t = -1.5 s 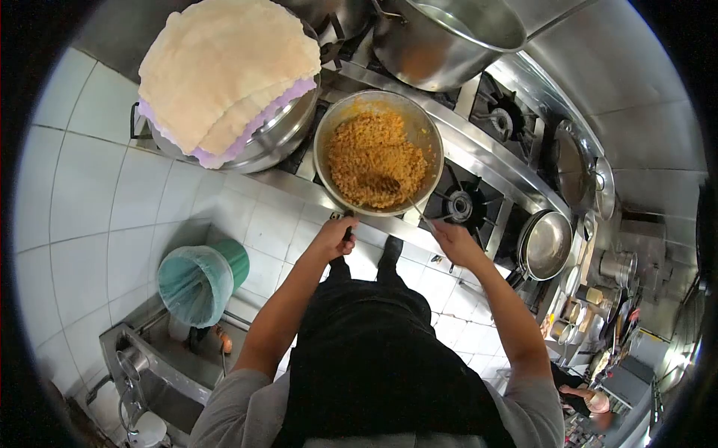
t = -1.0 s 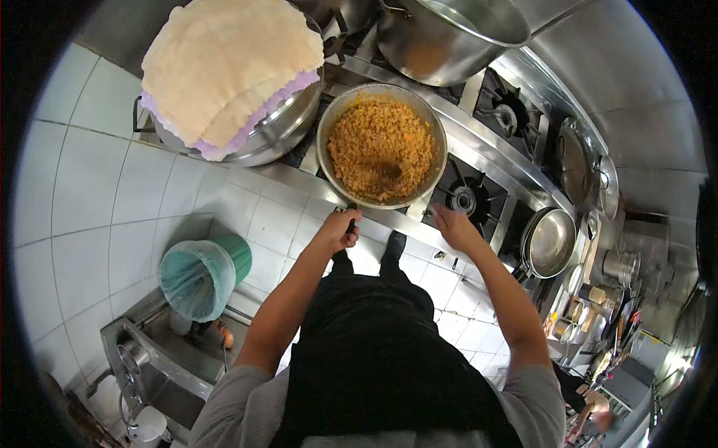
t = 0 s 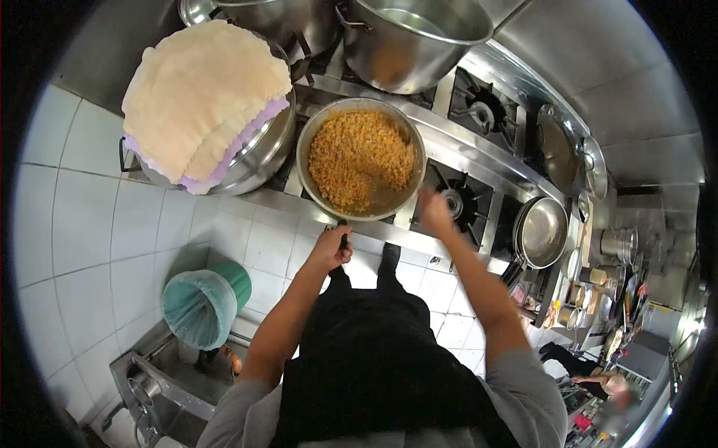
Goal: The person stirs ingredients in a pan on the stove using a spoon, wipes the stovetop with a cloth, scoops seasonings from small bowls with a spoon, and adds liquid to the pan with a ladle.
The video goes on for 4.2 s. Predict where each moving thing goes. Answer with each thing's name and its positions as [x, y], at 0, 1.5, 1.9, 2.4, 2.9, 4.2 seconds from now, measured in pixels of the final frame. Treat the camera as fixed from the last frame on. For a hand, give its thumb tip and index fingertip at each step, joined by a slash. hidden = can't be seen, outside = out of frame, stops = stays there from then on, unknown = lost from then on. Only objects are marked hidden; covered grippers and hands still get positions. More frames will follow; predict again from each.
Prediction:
metal slotted spoon: [404, 188] [390, 158] [392, 191] [393, 134] [382, 192] [384, 196]
right hand: [417, 194]/[419, 181] [402, 177]/[403, 174] [418, 223]/[417, 209] [413, 159]/[414, 154] [431, 216]/[413, 195] [395, 208]/[392, 212]

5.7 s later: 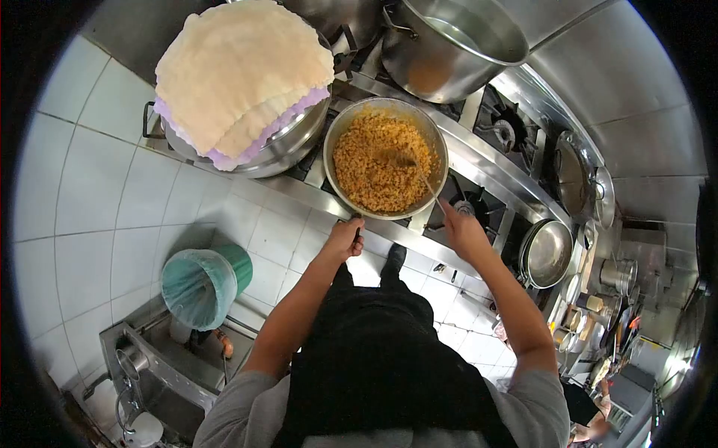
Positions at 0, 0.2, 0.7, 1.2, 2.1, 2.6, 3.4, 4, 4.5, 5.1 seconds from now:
metal slotted spoon: [424, 180] [412, 206] [401, 198] [388, 152] [429, 133] [423, 191] [423, 186] [395, 217] [428, 174] [414, 195]
right hand: [447, 221]/[443, 201] [442, 245]/[436, 223] [419, 226]/[416, 209] [418, 188]/[414, 171] [454, 171]/[450, 151] [431, 220]/[432, 206] [429, 212]/[426, 203] [392, 230]/[388, 228] [436, 204]/[440, 192] [426, 223]/[426, 221]

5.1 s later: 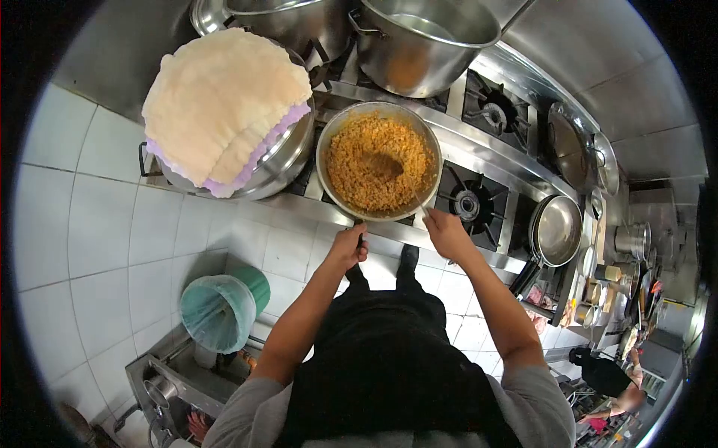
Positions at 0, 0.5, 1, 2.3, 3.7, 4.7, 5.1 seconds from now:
metal slotted spoon: [409, 193] [446, 186] [480, 180] [439, 208] [540, 263] [478, 270] [430, 243]
long-handled steel ladle: hidden hidden [594, 246] [594, 246] [594, 246] [593, 127] [490, 32]
left hand: [364, 225]/[363, 234] [340, 233]/[362, 249] [399, 221]/[427, 227] [443, 210]/[440, 223] [537, 275]/[531, 283] [485, 288]/[479, 294] [445, 274]/[442, 282]
right hand: [425, 218]/[426, 216] [457, 223]/[459, 207] [462, 254]/[474, 227] [508, 347]/[502, 347] [600, 294]/[601, 291] [627, 233]/[621, 226] [556, 88]/[556, 98]

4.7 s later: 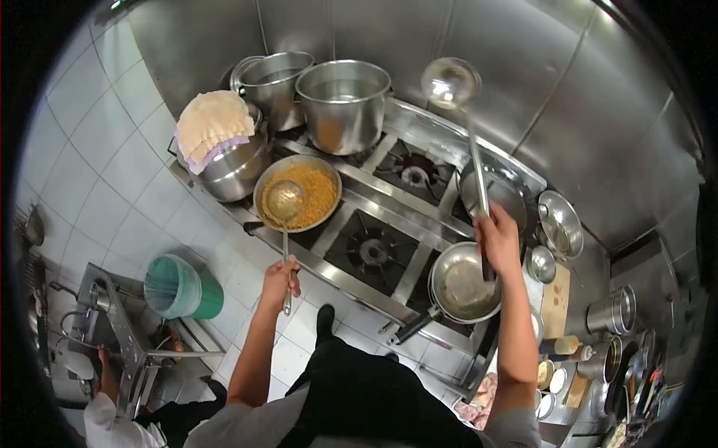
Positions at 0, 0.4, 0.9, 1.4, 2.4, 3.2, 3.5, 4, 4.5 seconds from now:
metal slotted spoon: [285, 235] [266, 214] [256, 205] [245, 199] [237, 204] [264, 201] [283, 210] [304, 213] [313, 214]
long-handled steel ladle: [471, 146] [368, 89] [351, 93] [345, 87] [300, 173] [412, 234] [539, 306] [541, 298] [513, 292]
left hand: [292, 257]/[295, 269] [269, 239]/[271, 251] [256, 228]/[257, 239] [241, 220]/[246, 228] [232, 223]/[238, 230] [264, 214]/[263, 222] [283, 214]/[284, 223] [312, 231]/[308, 237] [326, 225]/[334, 234]
right hand: [482, 214]/[477, 211] [373, 103]/[380, 113] [355, 100]/[358, 108] [358, 82]/[356, 90] [325, 215]/[329, 216] [415, 313]/[417, 301] [505, 363]/[516, 356] [521, 345]/[531, 336] [336, 262]/[331, 252]

